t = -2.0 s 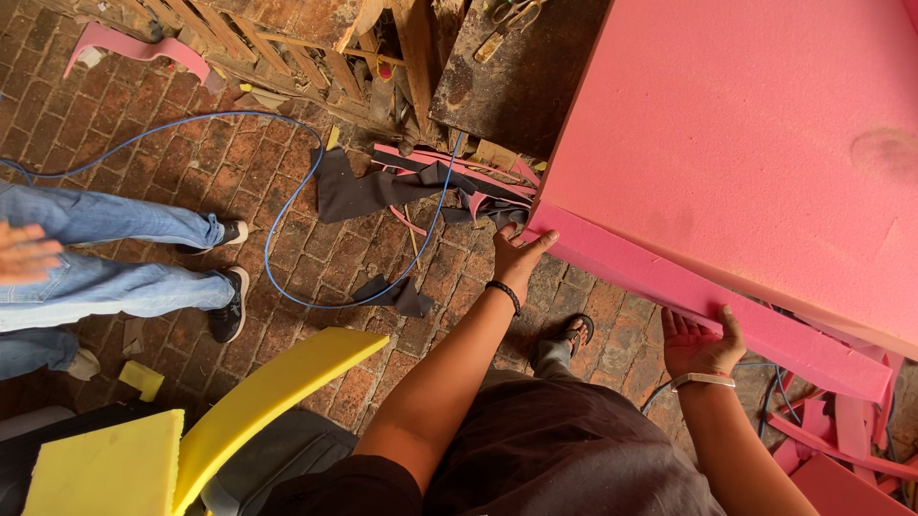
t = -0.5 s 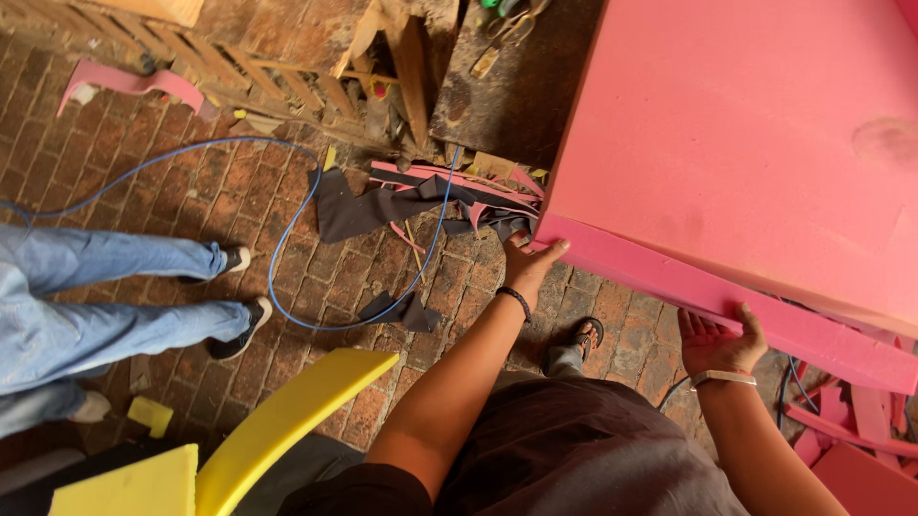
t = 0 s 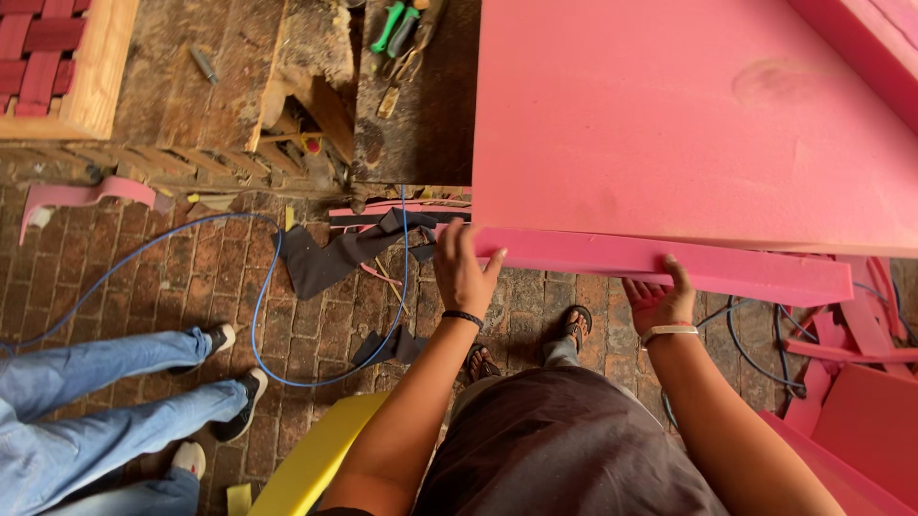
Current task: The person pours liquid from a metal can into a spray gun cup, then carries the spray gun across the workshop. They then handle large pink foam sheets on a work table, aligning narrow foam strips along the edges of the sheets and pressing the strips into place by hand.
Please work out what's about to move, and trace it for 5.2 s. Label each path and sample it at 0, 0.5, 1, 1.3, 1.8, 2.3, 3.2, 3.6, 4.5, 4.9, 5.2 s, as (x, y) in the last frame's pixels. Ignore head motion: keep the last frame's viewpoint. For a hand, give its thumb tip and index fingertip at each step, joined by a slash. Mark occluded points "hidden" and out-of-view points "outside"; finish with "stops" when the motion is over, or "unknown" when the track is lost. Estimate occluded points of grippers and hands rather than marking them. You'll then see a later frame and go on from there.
long pink foam strip: (660, 264) (763, 266) (898, 284) outside outside outside outside outside outside outside outside
left hand: (510, 250)/(475, 225) (536, 269)/(529, 242) (589, 283)/(591, 212) (603, 284)/(613, 215) (593, 289)/(603, 217) (629, 281)/(622, 209) (740, 236)/(727, 164) (729, 234)/(713, 167) (667, 305)/(687, 231) (666, 261)/(694, 205) (584, 247)/(599, 183)
right hand: (667, 250)/(656, 252) (660, 252)/(649, 255) (661, 252)/(650, 254) (680, 256)/(663, 261) (765, 269)/(741, 284) (766, 263)/(736, 278) (800, 268)/(739, 282) (766, 266)/(719, 294) (707, 267)/(690, 290) (701, 254)/(688, 268) (635, 261)/(660, 190)

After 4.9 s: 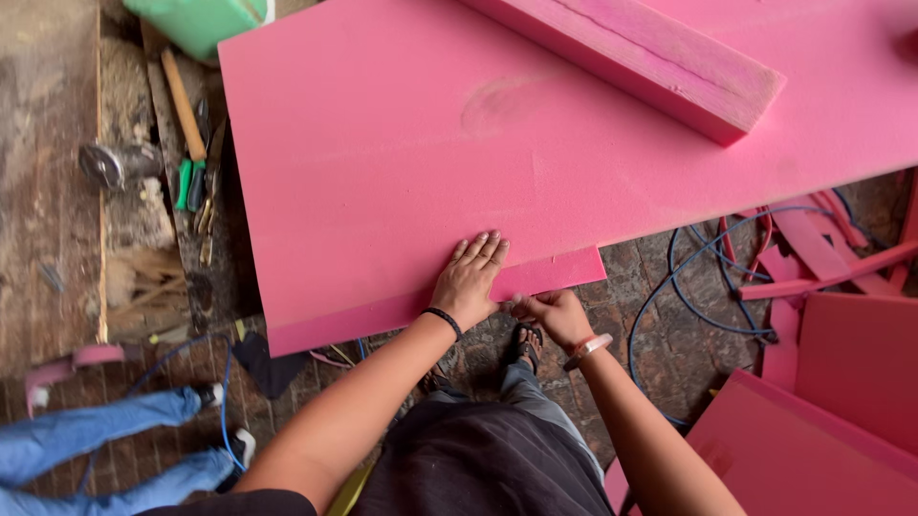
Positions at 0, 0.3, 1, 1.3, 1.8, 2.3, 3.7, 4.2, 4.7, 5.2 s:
long pink foam strip: (430, 304) (419, 299) (370, 300) (357, 312) (339, 319) (353, 318) (472, 302) stops
long pink foam strip: (624, 54) (624, 54) (624, 54) (624, 54) (624, 54) (624, 54) (598, 34) outside outside (700, 75)
left hand: (498, 300)/(504, 239) (416, 314)/(404, 251) (326, 339)/(285, 274) (332, 324)/(298, 272) (320, 319)/(313, 309) (327, 330)/(314, 310) (571, 69)/(572, 74) outside/(612, 40) outside outside/(840, 2)
right hand: (513, 292)/(515, 304) (457, 317)/(452, 245) (438, 309)/(438, 231) (356, 336)/(336, 258) (334, 301)/(334, 244) (333, 276)/(342, 239) (632, 111)/(632, 99) (672, 134)/(663, 132) (693, 199)/(676, 196) outside/(825, 13)

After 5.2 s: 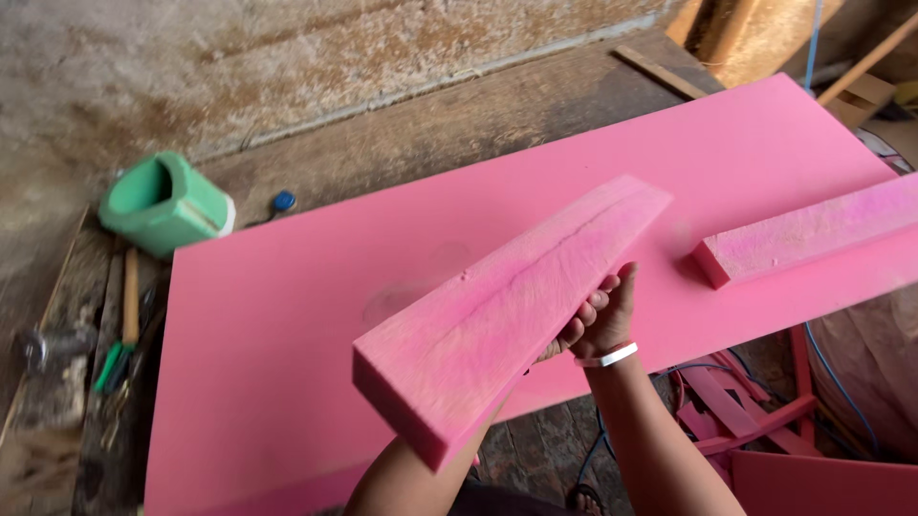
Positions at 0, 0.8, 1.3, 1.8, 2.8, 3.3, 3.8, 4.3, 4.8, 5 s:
long pink foam strip: (502, 315) (693, 400) (656, 414) (634, 413) (639, 423) (632, 420) (634, 421) (631, 419) (631, 416) (637, 413)
left hand: (544, 262)/(584, 270) (540, 438)/(539, 427) (473, 495)/(465, 488) (450, 462)/(444, 452) (449, 460)/(445, 454) (450, 460)/(447, 452) (451, 460)/(447, 454) (449, 461)/(444, 456) (452, 463)/(443, 459) (459, 467)/(446, 459)
right hand: (630, 262)/(590, 268) (663, 397)/(638, 394) (579, 414)/(581, 409) (570, 413)/(582, 410) (580, 418)/(591, 413) (569, 418)/(581, 411) (571, 420)/(586, 415) (567, 418)/(579, 412) (561, 415)/(583, 413) (558, 412)/(580, 409)

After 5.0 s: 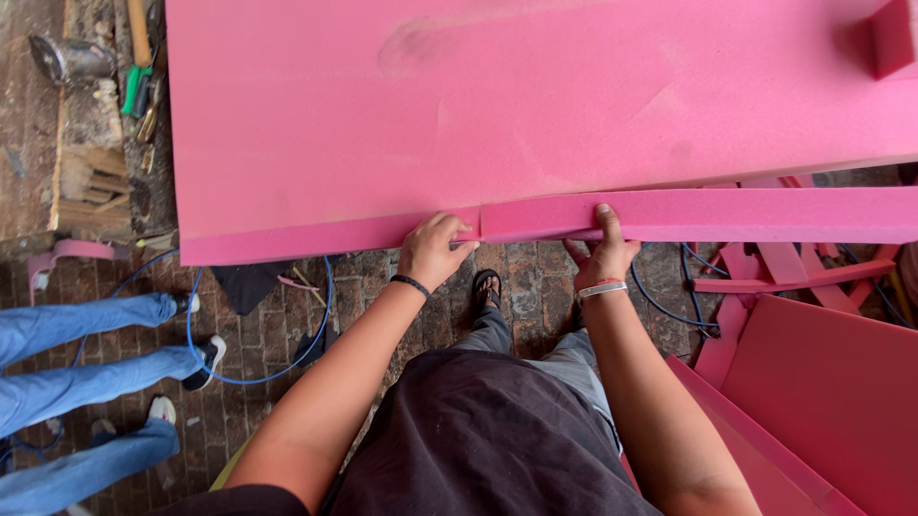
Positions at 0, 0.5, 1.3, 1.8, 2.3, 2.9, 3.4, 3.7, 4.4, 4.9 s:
long pink foam strip: (703, 215) (705, 213) (662, 219) (676, 216) (654, 218) (671, 222) (670, 224) (667, 221) (635, 192) (635, 192)
left hand: (476, 243)/(464, 233) (501, 226)/(486, 209) (547, 252)/(542, 166) (632, 250)/(626, 161) (643, 243)/(652, 159) (735, 169)/(730, 94) (735, 173)/(730, 89) (745, 175)/(730, 89) (612, 163)/(605, 155) (494, 196)/(497, 205)
right hand: (601, 204)/(627, 210) (606, 202)/(624, 212) (739, 206)/(706, 207) (725, 199)/(707, 214) (813, 196)/(765, 204) (846, 190)/(803, 210) (912, 160)/(836, 165) (810, 190)/(752, 234) (632, 238)/(635, 256) (475, 157)/(454, 110)

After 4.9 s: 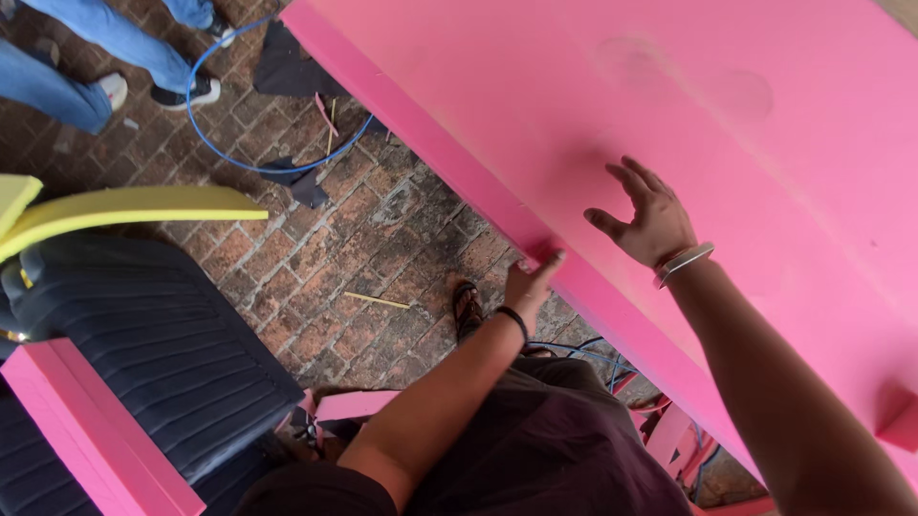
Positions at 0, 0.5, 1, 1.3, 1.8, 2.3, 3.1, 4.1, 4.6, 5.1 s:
left hand: (566, 252)/(552, 253) (571, 257)/(565, 250) (569, 247)/(567, 243) (569, 247)/(540, 224) (551, 295)/(569, 229) (545, 305)/(592, 263) (658, 459)/(720, 398) (739, 467)/(760, 443) (673, 375)/(724, 360) (592, 261)/(565, 217)
right hand: (590, 215)/(613, 164) (512, 243)/(512, 139) (517, 219)/(512, 131) (560, 203)/(558, 141) (563, 312)/(615, 238) (568, 335)/(630, 279) (680, 452)/(756, 417) (749, 476)/(795, 450) (752, 482)/(815, 443) (710, 404)/(768, 373)

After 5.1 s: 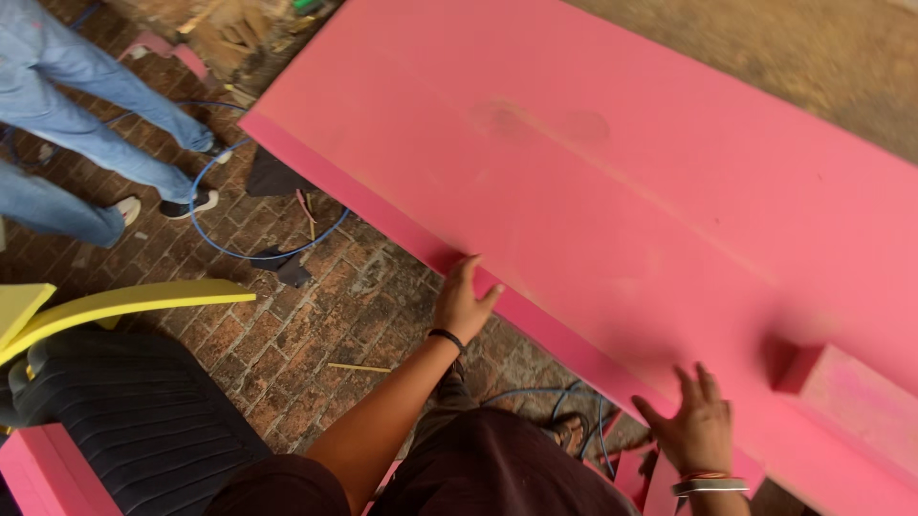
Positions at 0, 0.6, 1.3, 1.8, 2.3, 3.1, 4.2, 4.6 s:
left hand: (504, 283)/(479, 252) (360, 220)/(355, 224) (282, 133)/(302, 155) (267, 154)/(275, 167) (354, 20)/(351, 14) (401, 17)/(407, 5) outside (380, 48)/(381, 18)
right hand: (636, 400)/(679, 363) (472, 246)/(500, 212) (407, 166)/(438, 129) (383, 151)/(424, 125) (385, 63)/(421, 44) (378, 78)/(409, 49) (380, 88)/(408, 65) (383, 78)/(411, 57)

